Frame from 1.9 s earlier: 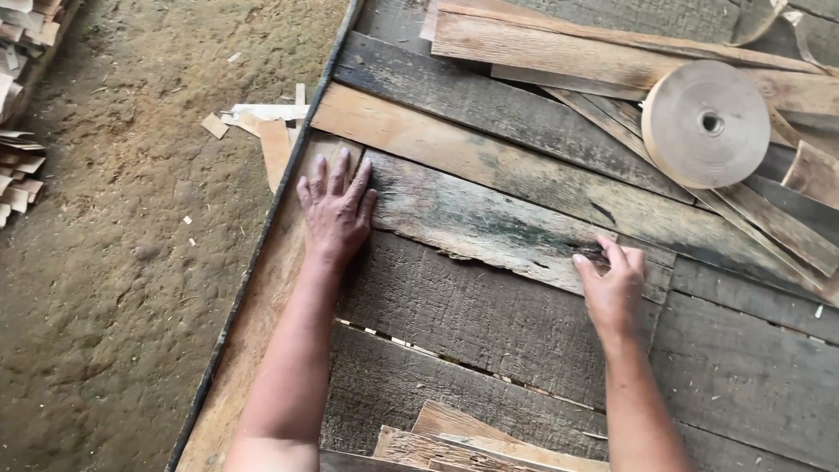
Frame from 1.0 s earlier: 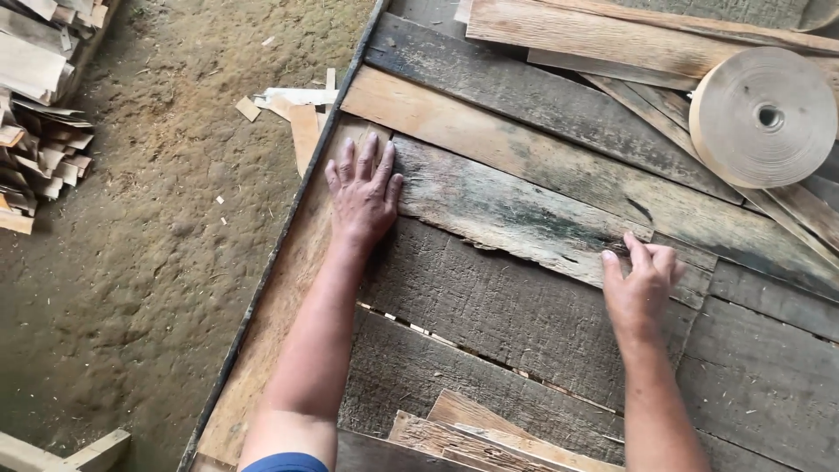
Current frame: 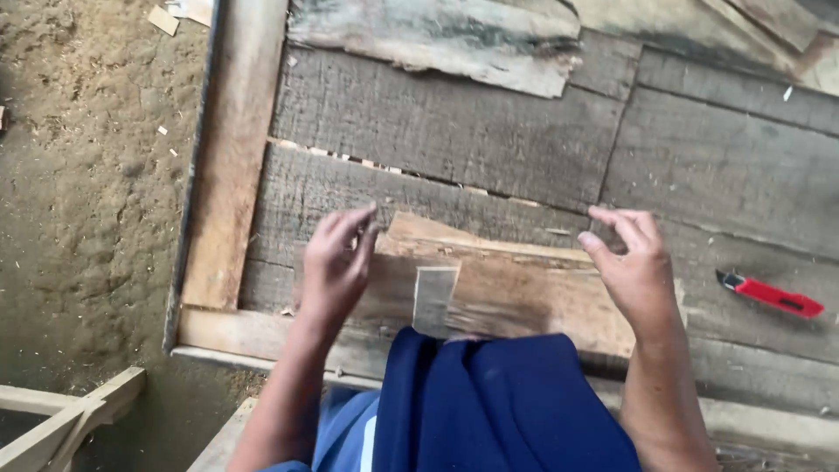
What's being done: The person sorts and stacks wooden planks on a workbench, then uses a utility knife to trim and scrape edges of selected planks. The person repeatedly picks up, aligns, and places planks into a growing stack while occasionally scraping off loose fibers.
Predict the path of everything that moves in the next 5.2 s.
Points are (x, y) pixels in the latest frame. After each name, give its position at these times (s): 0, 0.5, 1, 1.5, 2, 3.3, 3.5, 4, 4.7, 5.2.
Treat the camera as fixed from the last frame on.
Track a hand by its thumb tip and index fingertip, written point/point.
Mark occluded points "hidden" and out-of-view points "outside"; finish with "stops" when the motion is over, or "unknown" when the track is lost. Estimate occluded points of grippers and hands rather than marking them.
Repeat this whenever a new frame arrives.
short orange-brown plank: (548, 304) (564, 307) (586, 309) (649, 304) (677, 173) (673, 89) (676, 85) (666, 86) stops
left hand: (376, 225)/(377, 204) (459, 319)/(452, 292) (463, 314)/(447, 291) (475, 285)/(489, 267) (591, 160)/(572, 130) (553, 65)/(572, 32) (572, 80)/(581, 42) (583, 71)/(589, 42) stops
right hand: (583, 237)/(592, 211) (647, 324)/(675, 302) (702, 334)/(722, 313) (769, 324)/(785, 325) (779, 201)/(806, 186) (761, 120)/(778, 107) (761, 118)/(780, 105) (746, 121)/(765, 110) stops

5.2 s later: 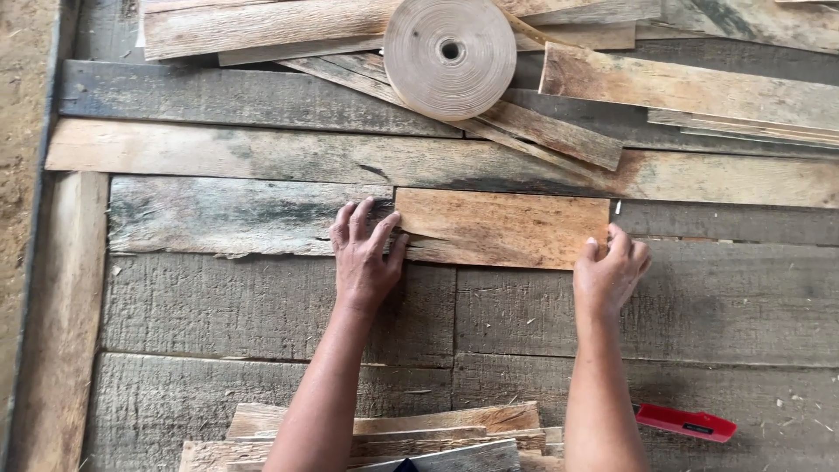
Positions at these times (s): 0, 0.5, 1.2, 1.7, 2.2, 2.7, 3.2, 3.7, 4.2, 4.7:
short pale grey plank: (446, 460) (446, 460) (446, 460) (446, 460) outside (368, 441) (304, 340) (279, 288) (255, 286) (248, 283)
left hand: (405, 237)/(397, 217) (405, 237)/(397, 217) (402, 230)/(399, 216) (378, 267)/(368, 242) outside outside (95, 409)/(147, 377) (126, 337)/(112, 308) (138, 323)/(100, 304) (157, 320)/(103, 302)
right hand: (593, 247)/(609, 233) (591, 244)/(609, 227) (523, 235)/(548, 206) (512, 341)/(515, 313) outside/(501, 465) (486, 457)/(484, 431) (390, 361)/(394, 350) (353, 314)/(362, 293) (315, 311)/(340, 280) (320, 308)/(342, 269)

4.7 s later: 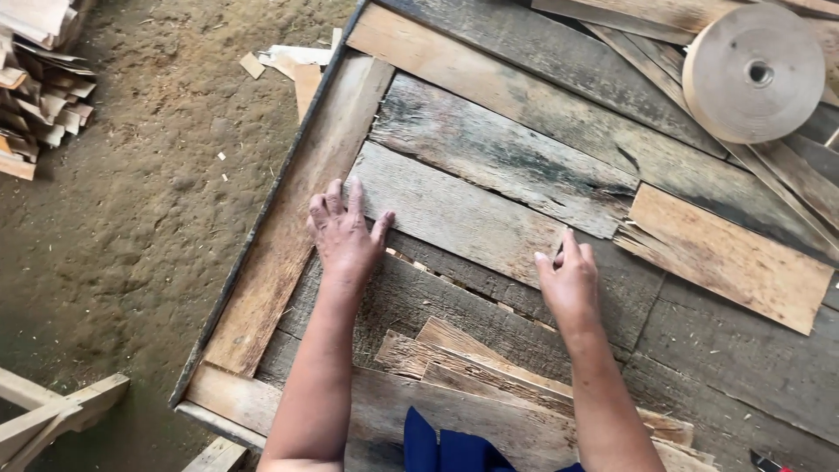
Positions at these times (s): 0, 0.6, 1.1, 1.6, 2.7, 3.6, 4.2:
long tan tapered plank: (485, 422) (485, 422) (511, 420) (510, 423) (778, 355) (738, 337) (738, 337)
left hand: (393, 215)/(355, 181) (392, 219)/(358, 183) (488, 419)/(494, 396) (505, 427)/(503, 417) (668, 335)/(671, 289) (638, 319)/(630, 274) (636, 318)/(628, 273)
right hand: (535, 262)/(564, 235) (558, 269)/(584, 240) (588, 442)/(596, 420) (586, 454)/(599, 440) (728, 366)/(730, 375) (715, 356)/(722, 369) (717, 359)/(722, 373)

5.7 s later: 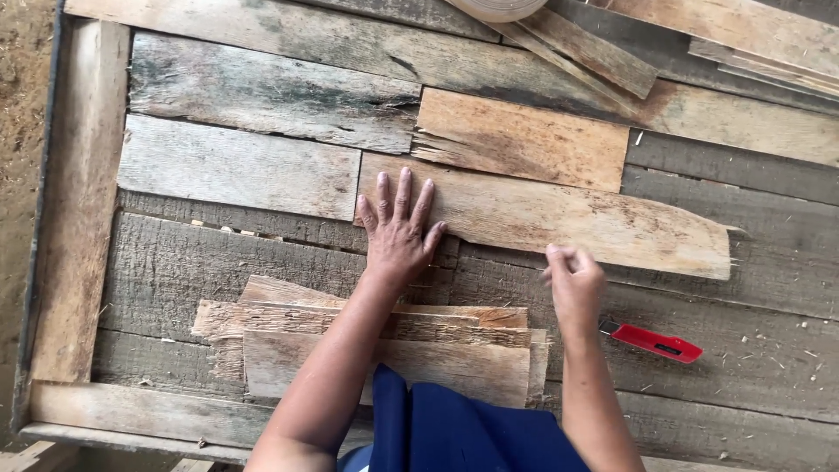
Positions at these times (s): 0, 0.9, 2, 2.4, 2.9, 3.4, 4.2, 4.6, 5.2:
medium beige-brown plank: (388, 368) (388, 368) (393, 367) (403, 380) (414, 399) (535, 405) (792, 293) (786, 206) (768, 187)
left hand: (445, 228)/(431, 185) (444, 226)/(431, 180) (296, 371)/(269, 354) (304, 369)/(252, 354) (288, 389)/(269, 363) (398, 386)/(377, 365) (689, 265)/(655, 221) (630, 190)/(634, 166) (643, 186)/(636, 164)
right hand: (548, 247)/(549, 256) (540, 232)/(568, 205) (508, 382)/(532, 355) (523, 400)/(541, 376) (584, 392)/(594, 373) (675, 409)/(717, 403) outside outside outside

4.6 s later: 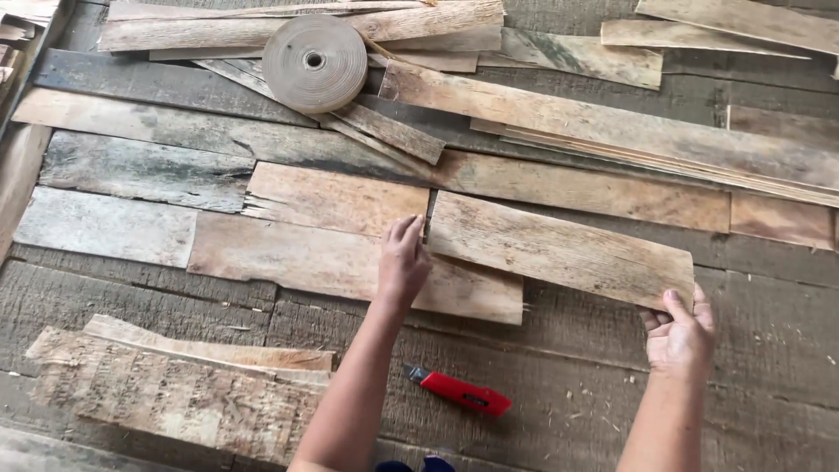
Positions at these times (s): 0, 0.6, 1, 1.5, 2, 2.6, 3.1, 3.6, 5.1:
medium beige-brown plank: (560, 252) (549, 238) (546, 237) (543, 236) (544, 238) (548, 237) (549, 238) (540, 243) (540, 243)
rough fibrous plank: (177, 397) (177, 397) (177, 397) (177, 397) (177, 397) (177, 397) (177, 397) (177, 397) (223, 360)
red utility knife: (459, 391) (459, 391) (459, 391) (459, 391) (459, 391) (459, 391) (459, 391) (450, 392) (397, 425)
left hand: (419, 238)/(421, 217) (436, 235)/(431, 217) (433, 234)/(427, 218) (436, 240)/(433, 215) (436, 241)/(441, 216) (441, 233)/(441, 218) (440, 242)/(443, 219) (383, 363)/(386, 343) (152, 416)/(149, 400)
right hand: (666, 294)/(685, 280) (649, 265)/(676, 262) (644, 261)/(668, 259) (642, 270)/(667, 259) (642, 268)/(661, 253) (648, 263)/(656, 252) (580, 306)/(579, 294) (464, 406)/(464, 377) (299, 425)/(305, 382)

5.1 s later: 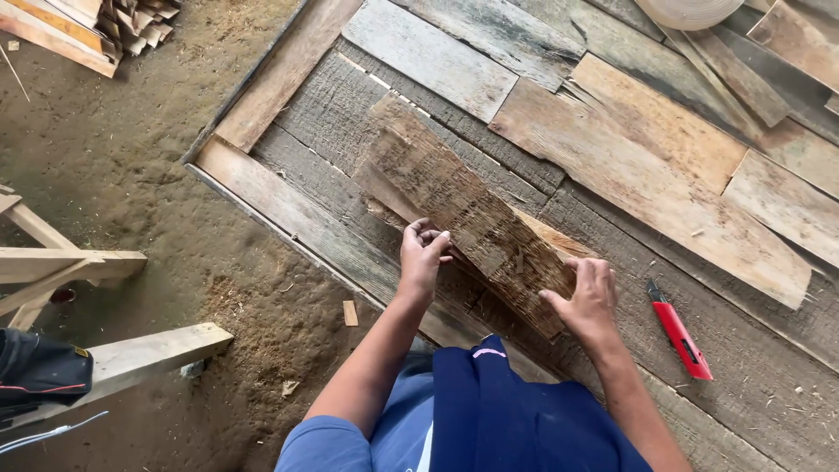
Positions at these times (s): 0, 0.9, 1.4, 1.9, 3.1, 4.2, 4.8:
rough fibrous plank: (469, 218) (658, 238) (603, 290) (590, 286) stops
red utility knife: (679, 333) (668, 314) (785, 439) (735, 376) (735, 379) (729, 374) hidden
left hand: (447, 233)/(426, 221) (567, 229)/(583, 217) (634, 287)/(663, 263) (713, 351)/(716, 312) (712, 358)/(719, 317) stops
right hand: (546, 298)/(569, 265) (658, 330)/(684, 309) (783, 422)/(792, 417) (729, 388)/(744, 362) (729, 387)/(746, 357) (727, 382)/(739, 353) (722, 405)/(728, 377)

